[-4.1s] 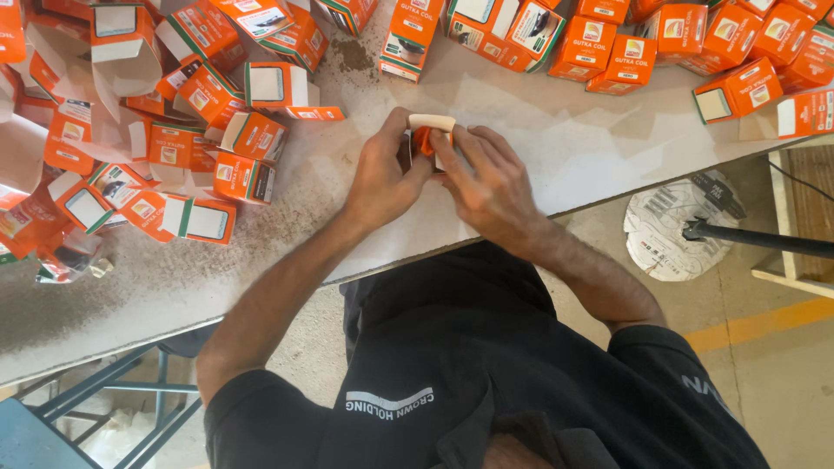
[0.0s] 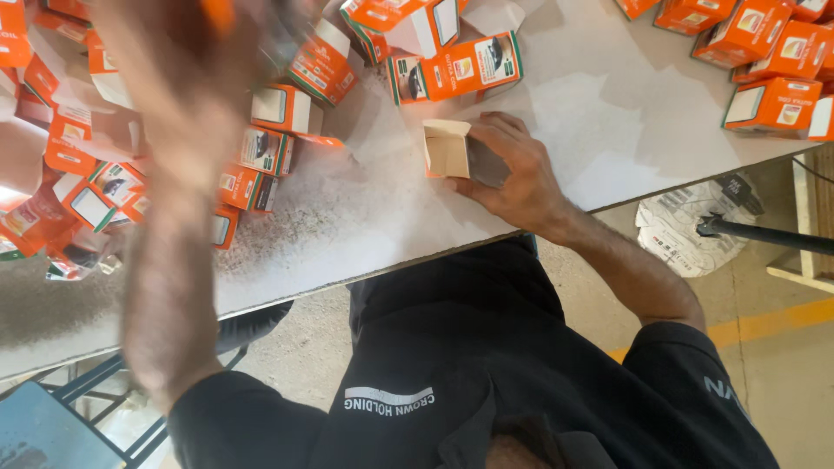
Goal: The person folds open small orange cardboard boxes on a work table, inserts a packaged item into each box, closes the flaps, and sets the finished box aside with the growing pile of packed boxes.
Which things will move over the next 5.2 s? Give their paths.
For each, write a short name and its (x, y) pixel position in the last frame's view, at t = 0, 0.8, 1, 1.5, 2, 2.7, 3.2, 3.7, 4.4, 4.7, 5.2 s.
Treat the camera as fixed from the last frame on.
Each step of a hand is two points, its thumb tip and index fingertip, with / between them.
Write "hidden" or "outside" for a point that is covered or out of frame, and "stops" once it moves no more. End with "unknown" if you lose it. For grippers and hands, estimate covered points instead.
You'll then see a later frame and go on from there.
small orange cardboard box: (450, 151) (438, 158) (435, 164) (435, 163) (440, 178) (449, 169) outside hidden hidden hidden hidden
small orange cardboard box: (455, 69) (455, 69) (455, 69) (455, 69) (455, 69) (455, 69) (454, 64) (515, 108) (431, 165) (426, 163) (432, 166)
right hand: (450, 185)/(463, 132) (447, 199)/(452, 143) (446, 198)/(459, 135) (446, 191)/(442, 155) (449, 189)/(464, 150) (464, 188)/(464, 153) (482, 88)/(481, 29) (492, 157)/(502, 91) (441, 196)/(440, 138) (439, 189)/(447, 140) (443, 185)/(442, 151)

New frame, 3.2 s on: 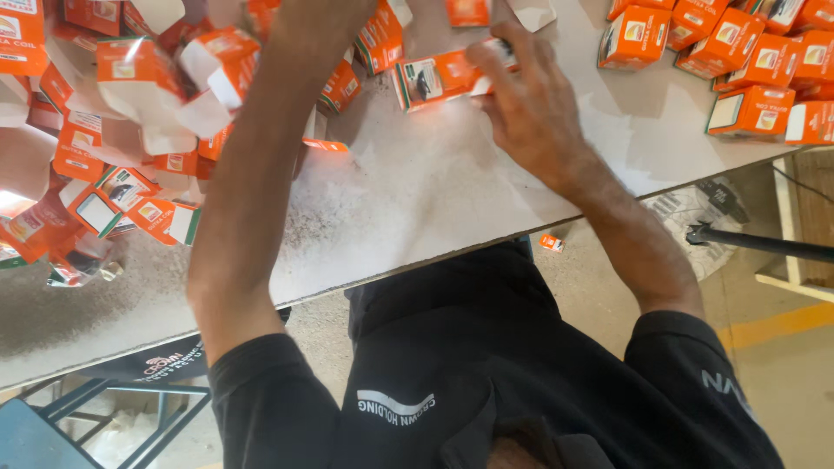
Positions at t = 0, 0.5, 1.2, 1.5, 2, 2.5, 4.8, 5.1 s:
small orange cardboard box: (450, 77) (510, 116) (429, 173) (424, 171) (430, 174) (431, 173) (647, 49) (647, 49)
small orange cardboard box: hidden (447, 47) (447, 47) (447, 47) (447, 47) (447, 47) (463, 161) (446, 163)
orange plastic packet: hidden hidden hidden hidden hidden hidden (342, 37) (437, 176)
right hand: (476, 100)/(475, 45) (487, 166)/(496, 102) (438, 205)/(437, 148) (436, 198)/(444, 149) (440, 194)/(439, 161) (437, 192)/(461, 156) (454, 188)/(466, 132) (447, 194)/(450, 153)

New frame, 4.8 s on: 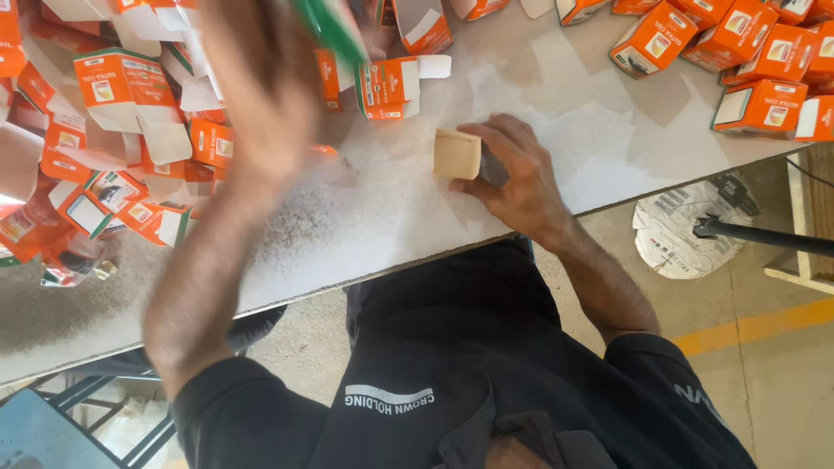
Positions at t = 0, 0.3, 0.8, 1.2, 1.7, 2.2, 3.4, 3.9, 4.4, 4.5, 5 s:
small orange cardboard box: (654, 40) (654, 40) (654, 40) (654, 40) (654, 40) (654, 40) (668, 31) stops
small orange cardboard box: (463, 155) (445, 157) (441, 156) (429, 156) (421, 152) (432, 158) (614, 69) (623, 74) stops
orange plastic packet: (336, 29) (436, 170) (439, 159) (428, 151) (418, 155) hidden hidden hidden hidden hidden hidden
small orange cardboard box: hidden hidden hidden (503, 72) (503, 72) (503, 72) (552, 41) outside stops
small orange cardboard box: hidden hidden hidden hidden hidden hidden hidden (513, 32) (484, 143) (476, 151) (440, 158)
orange plastic packet: hidden hidden hidden hidden hidden hidden hidden hidden (371, 24) (352, 143) (401, 173)
left hand: (300, 29)/outside (416, 176)/(408, 183) (438, 163)/(433, 146) (438, 145)/(412, 133) (401, 149)/(421, 134) (428, 169)/(430, 136) (502, 87)/(519, 66) unknown
right hand: (454, 182)/(466, 125) (448, 188)/(450, 147) (445, 189)/(451, 136) (440, 185)/(459, 124) (451, 171)/(435, 131) (449, 174)/(446, 147) (556, 133)/(616, 75) (504, 62)/(507, 7) (473, 167)/(508, 120) (457, 169)/(488, 122) (436, 199)/(459, 127)

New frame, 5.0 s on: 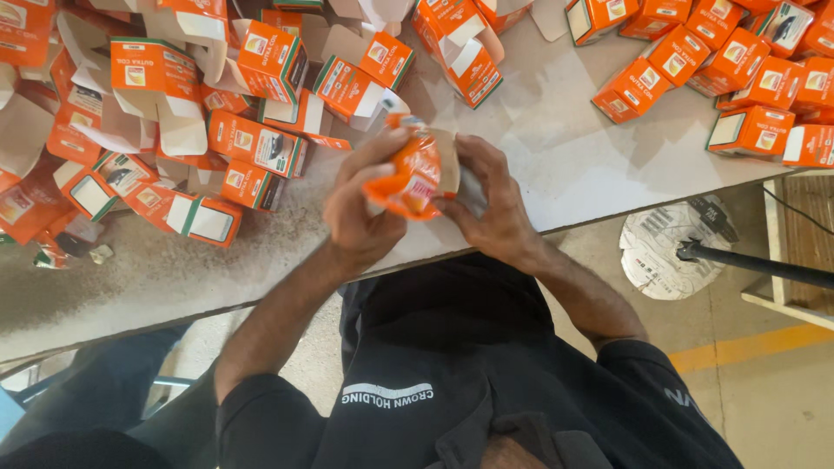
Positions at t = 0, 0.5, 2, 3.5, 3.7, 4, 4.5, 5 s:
small orange cardboard box: (440, 165) (421, 180) (425, 177) hidden hidden hidden hidden hidden
orange plastic packet: (404, 176) (426, 183) hidden hidden hidden hidden hidden hidden
small orange cardboard box: (465, 59) (465, 59) (465, 59) (475, 145) (469, 153) (458, 164) (452, 162) (447, 155)
orange plastic packet: hidden hidden hidden hidden (438, 42) (451, 190) (451, 168) (437, 158)
left hand: (422, 185)/(385, 163) (426, 190)/(427, 170) (428, 201)/(423, 180) unknown
right hand: (435, 206)/(462, 136) (429, 204)/(453, 130) (435, 197)/(453, 168) (457, 187)/(465, 129) (449, 190)/(458, 138) (450, 189)/(452, 140) (445, 193)/(452, 139) (452, 188)/(443, 144)

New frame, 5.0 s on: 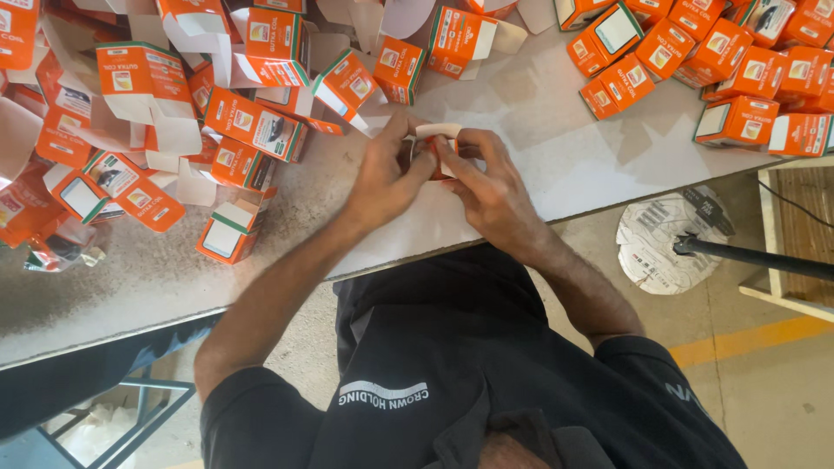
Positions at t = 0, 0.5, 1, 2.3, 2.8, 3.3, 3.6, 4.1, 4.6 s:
small orange cardboard box: (460, 42) (460, 42) (460, 42) (483, 130) (470, 129) (469, 166) (455, 188) (445, 181) (446, 179)
orange plastic packet: hidden hidden hidden hidden hidden hidden (446, 197) (440, 180) (436, 183)
left hand: (425, 154)/(432, 136) (427, 161)/(433, 135) (434, 187)/(429, 173) unknown
right hand: (446, 186)/(437, 142) (448, 187)/(442, 156) (442, 185)/(468, 151) (464, 162)/(491, 109) (451, 158)/(476, 103) (455, 194)/(473, 143) (444, 216)/(444, 169) (446, 217)/(453, 165) (448, 207)/(451, 174)

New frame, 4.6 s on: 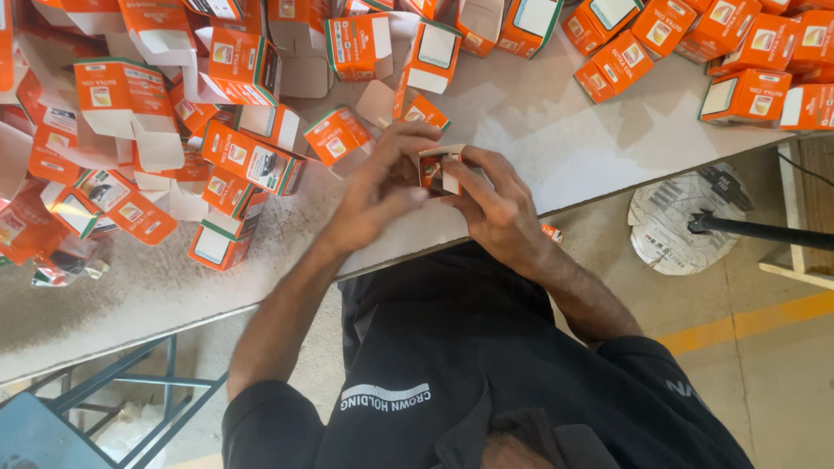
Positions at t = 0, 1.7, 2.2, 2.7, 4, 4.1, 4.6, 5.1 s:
small orange cardboard box: (440, 172) (479, 109) hidden hidden hidden hidden hidden hidden
small orange cardboard box: hidden hidden (461, 129) (447, 161) (435, 158) (434, 158) (441, 168) (444, 170)
orange plastic packet: hidden hidden hidden (354, 38) (426, 162) (433, 166) hidden hidden
left hand: (429, 184)/(433, 153) (448, 158)/(454, 137) unknown
right hand: (449, 198)/(449, 165) (459, 148)/(497, 70) (471, 166)/(485, 104) (446, 186)/(458, 139) (452, 182)/(442, 142) (451, 181)/(441, 144) (456, 181)/(468, 148) (453, 190)/(452, 144)

